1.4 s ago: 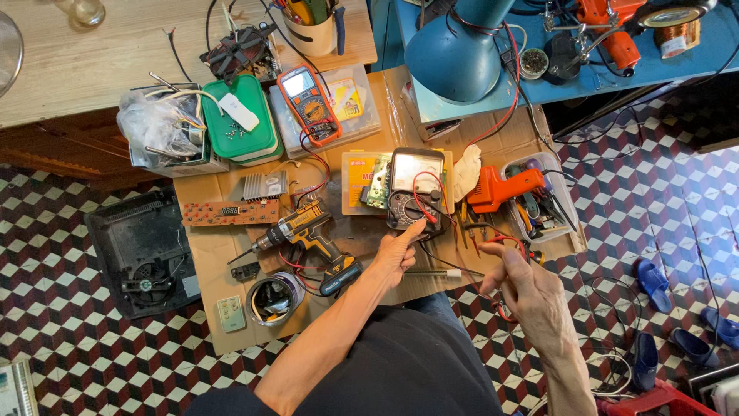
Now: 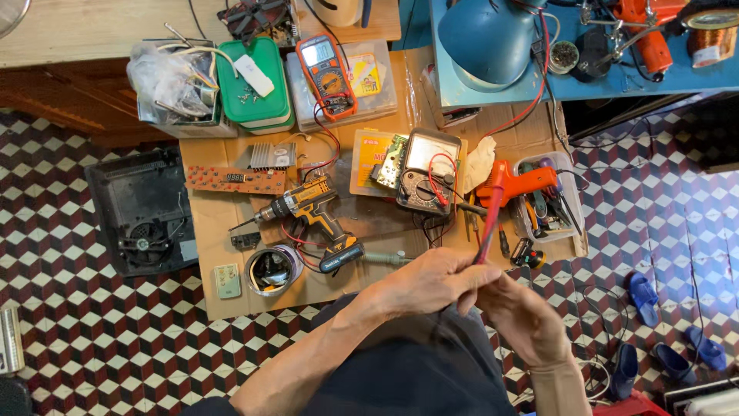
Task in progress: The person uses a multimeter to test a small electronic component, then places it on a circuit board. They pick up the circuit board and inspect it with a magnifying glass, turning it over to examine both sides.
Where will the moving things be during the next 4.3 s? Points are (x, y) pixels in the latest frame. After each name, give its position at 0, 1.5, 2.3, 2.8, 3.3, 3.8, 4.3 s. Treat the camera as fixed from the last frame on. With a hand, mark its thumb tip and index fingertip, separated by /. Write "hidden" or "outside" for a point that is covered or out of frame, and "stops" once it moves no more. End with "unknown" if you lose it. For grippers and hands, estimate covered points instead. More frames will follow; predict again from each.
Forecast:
red test probe: (487, 235) (491, 184) (510, 193) (505, 217) (458, 203) (460, 207) (451, 204)
black test probe: (460, 300) (516, 159) (513, 202) (513, 197) (470, 193) (471, 191) (462, 194)
small black electronic component: hidden hidden hidden (413, 198) (419, 185) stops
left hand: (491, 274)/(491, 291) (485, 211)/(483, 213) (504, 247)/(498, 249) (409, 198)/(412, 183) (422, 187)/(423, 174) (424, 188)/(417, 182) (417, 189)/(415, 178)
right hand: (518, 279)/(467, 271) (519, 159)/(502, 151) (530, 167)/(504, 168) (513, 177)/(499, 181) (459, 194)/(443, 185) (460, 192)/(446, 183) (453, 196)/(438, 184)

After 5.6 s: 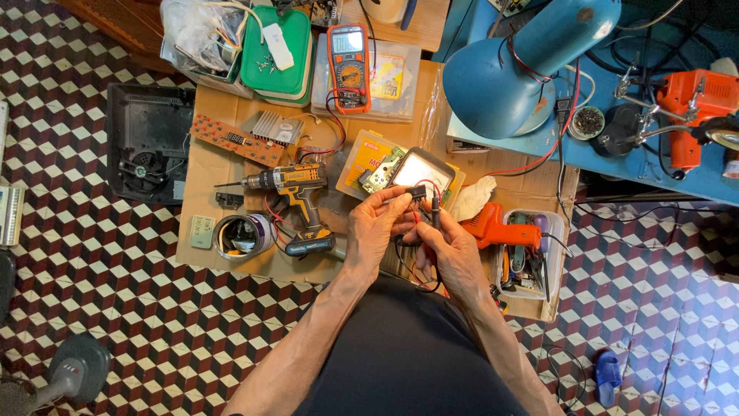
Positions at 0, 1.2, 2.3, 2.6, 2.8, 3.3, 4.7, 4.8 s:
red test probe: (421, 239) (430, 239) (405, 299) (405, 302) (405, 302) (411, 297) (411, 201) (411, 201)
black test probe: (435, 223) (476, 225) (459, 248) (459, 248) (460, 248) (468, 229) (462, 201) (462, 200)
small black electronic component: (417, 192) (426, 187) (448, 216) (449, 216) (449, 215) (452, 198) (445, 153) (446, 153)
left hand: (404, 199)/(407, 191) (418, 195)/(420, 186) (410, 290)/(427, 289) (397, 303)/(415, 305) (397, 305)/(412, 300) (409, 305)/(415, 299) (433, 155)/(433, 142) (434, 155)/(436, 147)
right hand: (424, 225)/(414, 211) (469, 213)/(461, 204) (460, 221)/(455, 211) (460, 219)/(454, 211) (461, 218)/(454, 211) (467, 203)/(463, 194) (463, 147)/(459, 150) (462, 146)/(458, 148)

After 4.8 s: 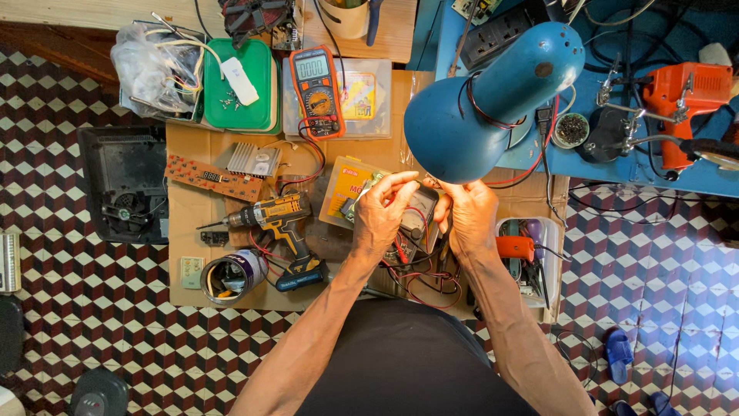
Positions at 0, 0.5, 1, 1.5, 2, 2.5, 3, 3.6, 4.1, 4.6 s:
red test probe: (395, 237) (389, 207) (392, 212) (393, 216) (395, 222) (389, 230) (391, 239) (390, 241) (386, 247) (385, 248)
black test probe: (448, 231) (453, 217) (457, 215) (459, 219) (459, 223) (453, 243) (445, 255) stops
small black electronic component: (426, 181) (426, 184) (428, 190) (432, 195) (431, 198) (424, 208) (417, 219) stops
left hand: (414, 186)/(415, 175) (416, 189)/(419, 179) (419, 197)/(420, 184) (420, 203)/(421, 190) (419, 210)/(418, 199) (406, 217)/(406, 211) (407, 226)/(407, 220) (409, 228)/(408, 221) (407, 231)/(404, 223) (407, 233)/(404, 225)
right hand: (442, 174)/(439, 175) (438, 177)/(435, 180) (442, 184)/(436, 181) (446, 192)/(441, 188) (443, 195)/(436, 194) (467, 211)/(442, 207) (426, 241)/(423, 217) (425, 241)/(432, 205) (425, 237)/(425, 211) (424, 238)/(423, 213)

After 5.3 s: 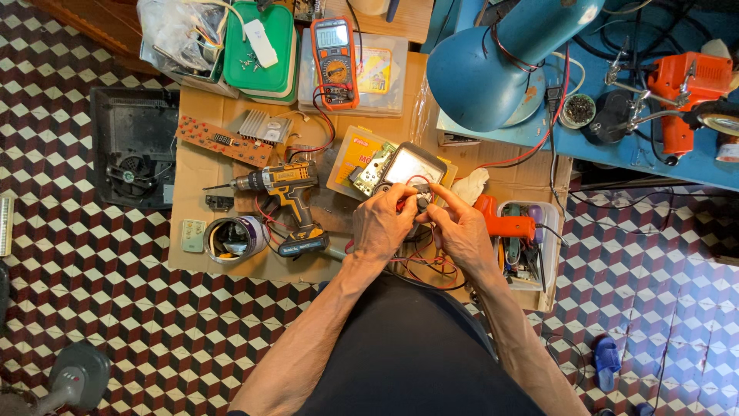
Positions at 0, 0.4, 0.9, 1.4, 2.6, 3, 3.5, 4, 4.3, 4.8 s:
red test probe: (393, 211) (393, 212) (392, 213) (391, 215) (392, 216) (392, 216) (391, 217) (392, 217) (392, 217) (411, 219)
black test probe: (445, 225) (446, 226) (445, 226) (444, 226) (445, 227) (445, 228) (444, 228) (445, 228) (445, 229) (467, 238)
small black electronic component: (423, 188) (424, 189) (424, 190) (423, 189) (423, 193) (424, 193) (424, 195) (424, 195) (425, 196) (443, 204)
left hand: (414, 197)/(412, 192) (414, 198)/(411, 191) (415, 200)/(413, 194) (414, 200)/(411, 194) (414, 204)/(412, 196) (415, 204)/(412, 199) (414, 205)/(414, 198) (414, 206)/(413, 199) (415, 207)/(413, 199) (427, 216)/(432, 206)
right hand: (431, 205)/(431, 184) (439, 204)/(434, 187) (439, 204)/(433, 191) (438, 202)/(430, 191) (440, 206)/(431, 194) (442, 205)/(431, 197) (442, 206)/(430, 198) (442, 207)/(429, 198) (443, 208)/(431, 199) (455, 189)/(438, 199)

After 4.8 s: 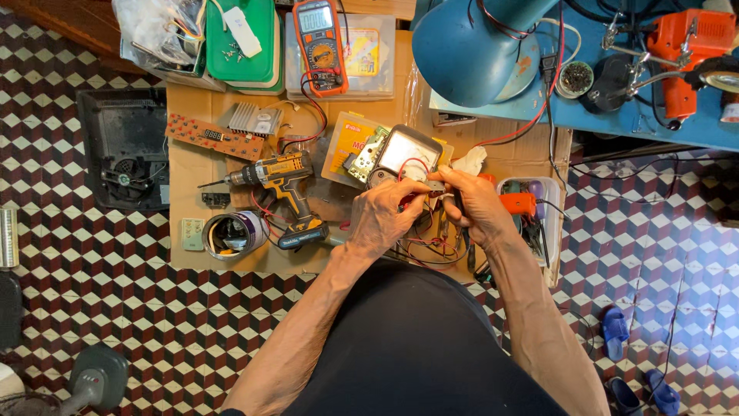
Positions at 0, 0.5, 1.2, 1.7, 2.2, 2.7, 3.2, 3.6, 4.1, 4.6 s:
red test probe: (404, 202) (399, 201) (392, 199) (391, 200) (391, 200) (381, 202) stops
black test probe: (463, 217) (462, 205) (457, 194) (453, 197) (449, 204) (457, 212) (459, 217) stops
small black electronic component: (436, 185) (435, 184) (430, 179) (427, 180) (424, 178) stops
left hand: (421, 198)/(425, 188) (420, 193)/(421, 183) (419, 190)/(420, 180) (418, 189)/(419, 180) (415, 188)/(416, 180) (409, 189)/(410, 176) (407, 191)/(408, 181) (406, 189)/(407, 179) (412, 193)/(412, 181) (411, 197)/(410, 185)
right hand: (448, 168)/(431, 179) (440, 183)/(433, 183) (438, 177)/(433, 173) (434, 179)/(430, 173) (435, 177)/(429, 171) (436, 177)/(431, 163) (432, 183)/(424, 180) (448, 174)/(435, 179) (429, 185)/(431, 193) (428, 187)/(429, 191)

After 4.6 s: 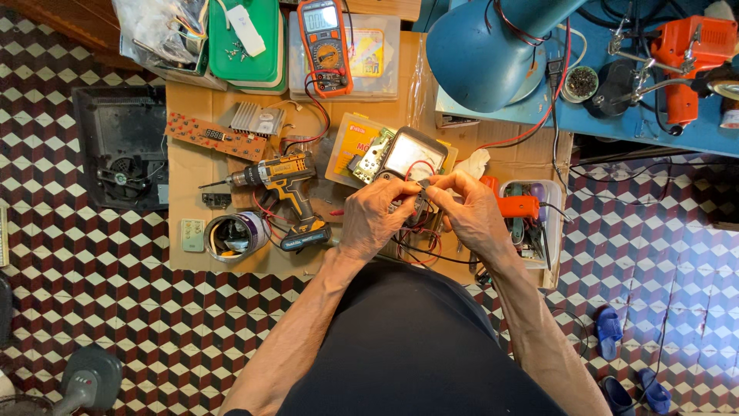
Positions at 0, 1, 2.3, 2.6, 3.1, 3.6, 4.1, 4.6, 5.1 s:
black test probe: (462, 222) (461, 221) (454, 208) (453, 212) (454, 210) (454, 211) (453, 211) (454, 220) (454, 221)
right hand: (431, 190)/(432, 195) (432, 189)/(430, 193) (440, 181)/(438, 185) (443, 182)/(436, 191) (440, 181)/(437, 185) (438, 182)/(436, 187) (457, 176)/(431, 182) (424, 196)/(419, 173) (426, 197)/(421, 177)

